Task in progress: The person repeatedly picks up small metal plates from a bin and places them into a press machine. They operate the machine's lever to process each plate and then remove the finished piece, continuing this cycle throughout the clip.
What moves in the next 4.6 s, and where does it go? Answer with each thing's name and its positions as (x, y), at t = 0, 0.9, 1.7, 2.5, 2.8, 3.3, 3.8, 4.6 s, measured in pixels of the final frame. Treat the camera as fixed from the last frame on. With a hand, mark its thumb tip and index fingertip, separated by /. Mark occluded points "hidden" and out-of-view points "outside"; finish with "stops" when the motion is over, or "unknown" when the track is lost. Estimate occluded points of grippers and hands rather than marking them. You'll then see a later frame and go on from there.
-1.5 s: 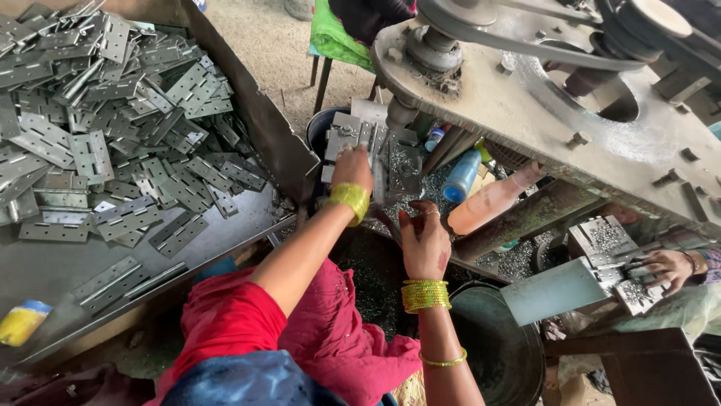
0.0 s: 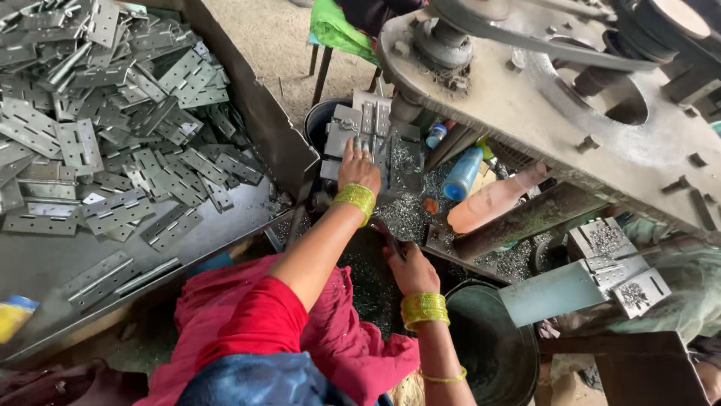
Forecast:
dark metal press lever: (392, 241) (393, 247) (393, 233) (389, 226) (389, 267) (385, 272) (386, 269) (389, 248)
folded steel hinge: (366, 131) (367, 125) (358, 184) (369, 162) (367, 156) (367, 156) (366, 148) (366, 135)
left hand: (373, 172)/(366, 168) (367, 164)/(364, 153) (363, 203)/(369, 191) (374, 188)/(364, 182) (376, 179)/(366, 166) (371, 183)/(363, 184) (374, 171)/(369, 157) (374, 161)/(368, 156)
right hand: (390, 262)/(401, 257) (388, 263)/(403, 258) (406, 224)/(419, 216) (398, 228)/(414, 217) (384, 279)/(397, 273) (381, 281)/(393, 278) (379, 278)/(391, 276) (387, 271)/(401, 270)

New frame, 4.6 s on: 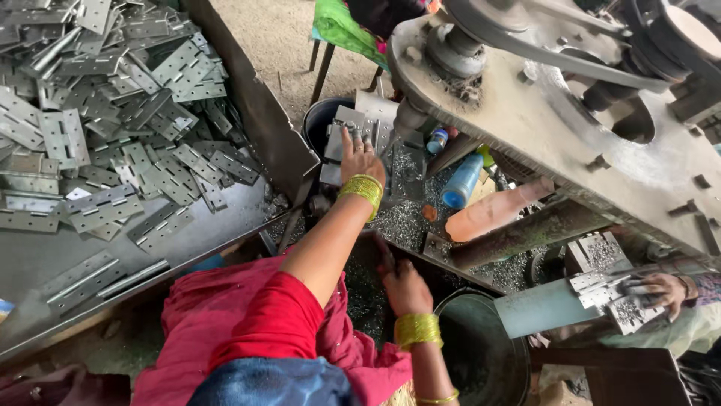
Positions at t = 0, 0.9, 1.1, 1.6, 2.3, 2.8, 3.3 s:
dark metal press lever: (385, 254) (384, 222) (383, 223) (384, 224) (387, 226) (389, 228) (385, 269)
folded steel hinge: (133, 279) (133, 279) (139, 272) (287, 192) (368, 167) (368, 145) (367, 142)
left hand: (375, 165)/(369, 160) (143, 276)/(134, 261) (148, 263)/(141, 252) (277, 195)/(275, 190) (368, 201)/(363, 187) (376, 196)/(367, 186) (374, 181)/(366, 175)
right hand: (383, 277)/(397, 277) (401, 222)/(411, 220) (400, 219)/(410, 218) (397, 229)/(410, 223) (385, 232)/(394, 226) (381, 245)/(403, 222) (378, 276)/(389, 272)

